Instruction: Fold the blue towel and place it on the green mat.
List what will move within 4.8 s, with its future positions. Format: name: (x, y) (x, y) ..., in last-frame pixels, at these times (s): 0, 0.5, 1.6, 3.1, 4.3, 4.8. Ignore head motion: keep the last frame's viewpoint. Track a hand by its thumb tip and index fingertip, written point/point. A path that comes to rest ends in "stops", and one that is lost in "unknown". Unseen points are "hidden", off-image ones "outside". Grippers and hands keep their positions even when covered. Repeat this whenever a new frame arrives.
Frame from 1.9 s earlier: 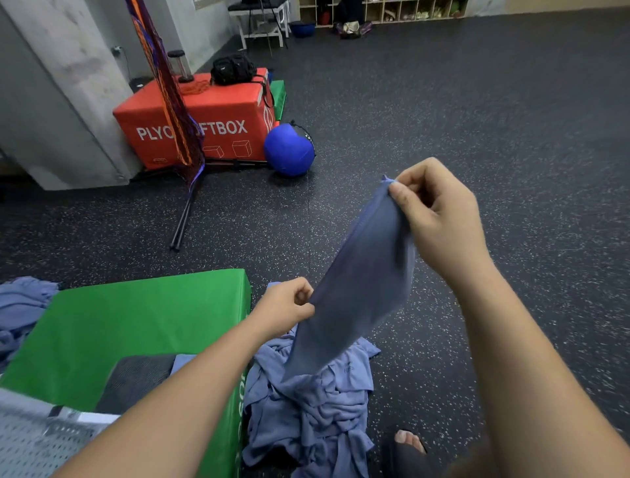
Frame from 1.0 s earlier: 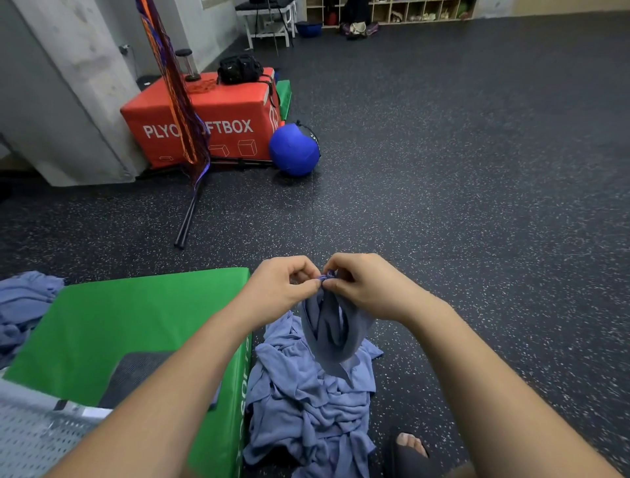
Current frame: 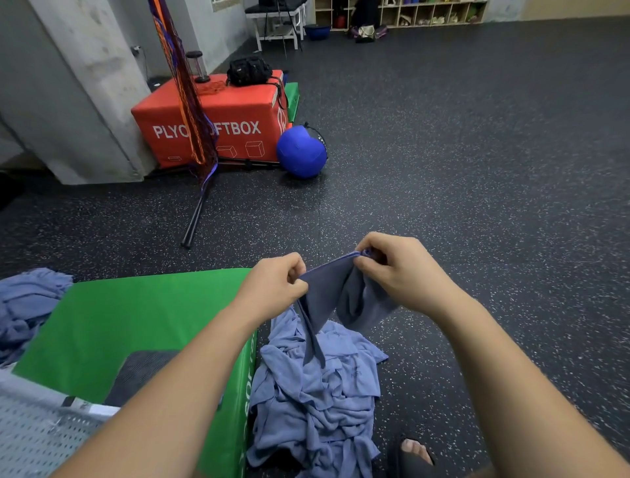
blue towel: (340, 291) (339, 268) (335, 317) (314, 315) (317, 322) (345, 329)
left hand: (300, 287)/(299, 283) (266, 280)/(270, 278) (274, 269)/(271, 276) (311, 279)/(319, 254) (316, 274)/(320, 249) (339, 287)/(325, 269)
right hand: (360, 259)/(361, 262) (409, 233)/(407, 237) (393, 250)/(393, 244) (323, 279)/(325, 266) (323, 277)/(325, 277) (330, 263)/(335, 265)

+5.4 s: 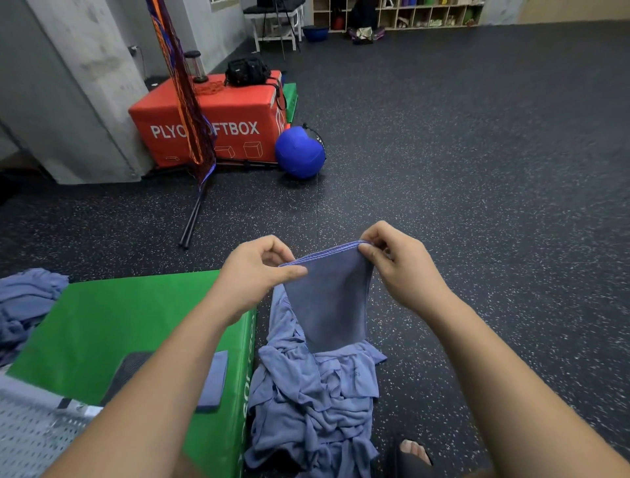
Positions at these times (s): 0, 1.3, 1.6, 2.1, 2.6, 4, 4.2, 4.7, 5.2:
blue towel: (331, 296) (360, 300) (358, 302) (357, 295) (358, 298) (338, 298) (337, 298) (338, 309) (322, 328)
left hand: (307, 274)/(291, 265) (347, 305)/(353, 272) (334, 300)/(342, 275) (325, 282)/(321, 281) (342, 292)/(334, 293) (322, 253)/(291, 272) (321, 257)/(291, 271) (325, 264)/(316, 265) (335, 286)/(322, 265)
right hand: (364, 248)/(365, 250) (364, 246)/(360, 246) (365, 247)/(362, 246) (366, 246)/(363, 247) (371, 241)/(370, 243) (382, 246)/(379, 251) (381, 250)/(382, 255) (373, 268)/(368, 261) (328, 270)/(333, 269)

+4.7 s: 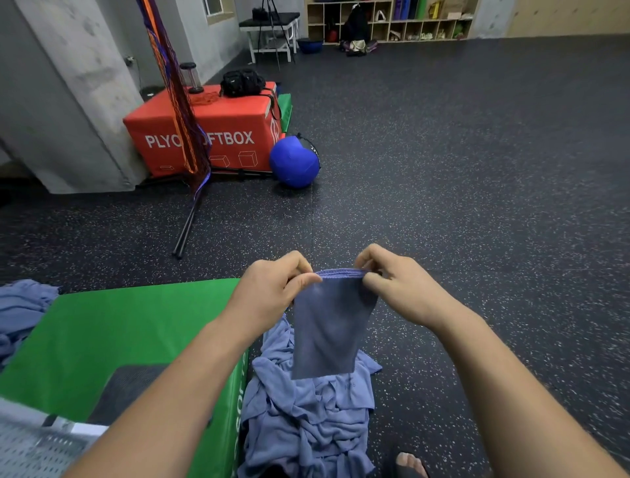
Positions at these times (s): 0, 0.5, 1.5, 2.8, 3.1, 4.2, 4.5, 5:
blue towel: (330, 321) (313, 341) (352, 268) (317, 307) (305, 300) (269, 309) (231, 320) (163, 357)
left hand: (316, 275)/(307, 276) (326, 298)/(314, 276) (269, 294)/(269, 288) (317, 273)/(319, 267) (314, 277)/(312, 259) (261, 288)/(274, 273) (214, 294)/(217, 287) (146, 346)/(147, 341)
right hand: (365, 279)/(359, 272) (319, 282)/(325, 281) (425, 221)/(426, 224) (325, 264)/(325, 270) (339, 278)/(313, 264) (303, 323)/(297, 274) (265, 312)/(267, 310) (178, 363)/(190, 353)

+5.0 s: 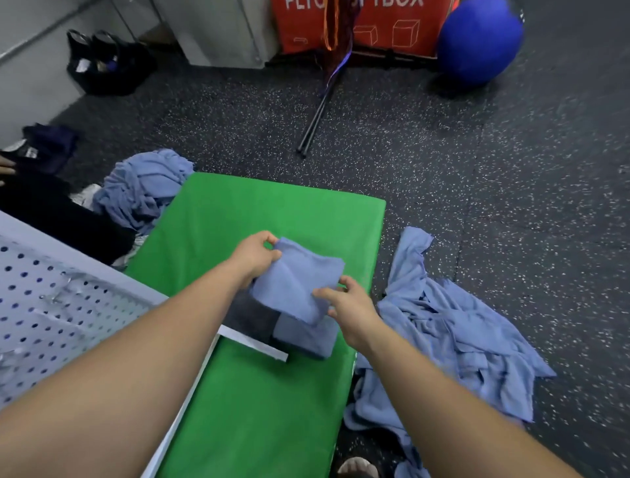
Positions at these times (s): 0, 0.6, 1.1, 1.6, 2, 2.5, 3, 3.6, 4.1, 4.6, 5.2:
blue towel: (295, 281) (251, 297) (245, 296) stops
blue towel: hidden hidden hidden (424, 351) (431, 357) (503, 338) outside outside outside outside outside
left hand: (276, 258)/(277, 254) (226, 273)/(227, 271) (304, 279)/(305, 268) (406, 349)/(396, 325) (408, 355)/(406, 344) (491, 334)/(471, 305) outside outside outside (614, 285)/(589, 288) (578, 200)/(557, 215)
right hand: (312, 294)/(323, 283) (270, 316)/(265, 305) (341, 318)/(338, 310) (450, 358)/(455, 351) (447, 374)/(459, 377) (491, 297)/(496, 300) outside outside outside outside outside

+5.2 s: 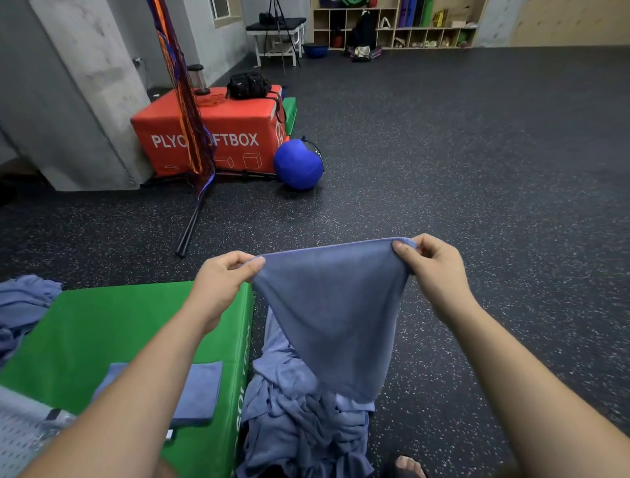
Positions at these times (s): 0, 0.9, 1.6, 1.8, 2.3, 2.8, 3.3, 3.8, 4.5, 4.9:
blue towel: (340, 310) (311, 336) (314, 332) (313, 336) (322, 322) (317, 334) (338, 329) (355, 323) (344, 322) (351, 328)
left hand: (262, 261)/(261, 268) (312, 274)/(314, 260) (320, 274)/(319, 261) (309, 270)/(314, 263) (292, 265)/(295, 257) (314, 272)/(310, 258) (334, 300)/(331, 294) (346, 298)/(342, 297) (345, 290)/(341, 283) (346, 302)/(340, 304)
right hand: (396, 244)/(406, 261) (322, 268)/(320, 271) (323, 264)/(329, 252) (325, 275)/(331, 265) (348, 263)/(355, 265) (321, 267)/(327, 267) (347, 250)/(349, 253) (361, 242)/(361, 245) (353, 246)/(354, 249) (353, 249)/(353, 253)

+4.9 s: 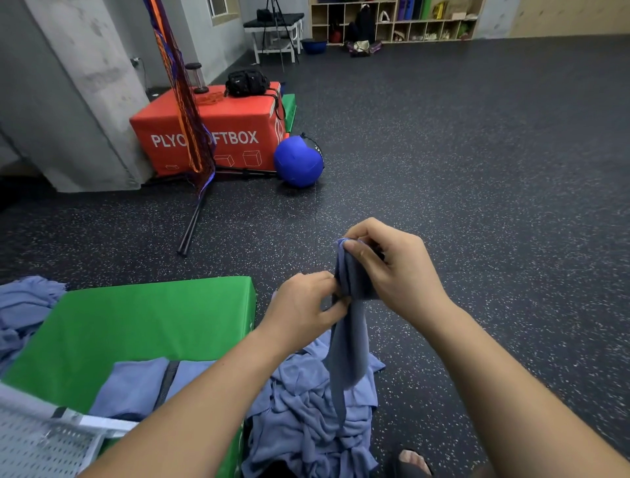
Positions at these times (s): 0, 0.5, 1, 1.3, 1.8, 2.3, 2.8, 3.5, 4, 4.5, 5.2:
blue towel: (350, 323) (353, 305) (358, 294) (379, 288) (376, 294) (359, 303) (354, 314) (305, 335) (302, 325) (317, 327) (309, 329)
left hand: (345, 298)/(339, 300) (336, 311)/(328, 310) (312, 328)/(304, 323) (335, 340)/(324, 336) (298, 384)/(289, 383) (278, 396)/(275, 390) (316, 333)/(301, 327) (303, 301)/(309, 293) (300, 303)/(317, 282) (312, 301)/(320, 274) (309, 288)/(306, 263)
right hand: (351, 244)/(351, 248) (390, 219)/(389, 222) (415, 205)/(411, 208) (438, 197)/(434, 200) (439, 198)/(435, 201) (424, 205)/(422, 210) (390, 230)/(393, 237) (311, 287)/(319, 293) (305, 290)/(311, 289) (323, 282)/(327, 286) (318, 284)/(318, 287)

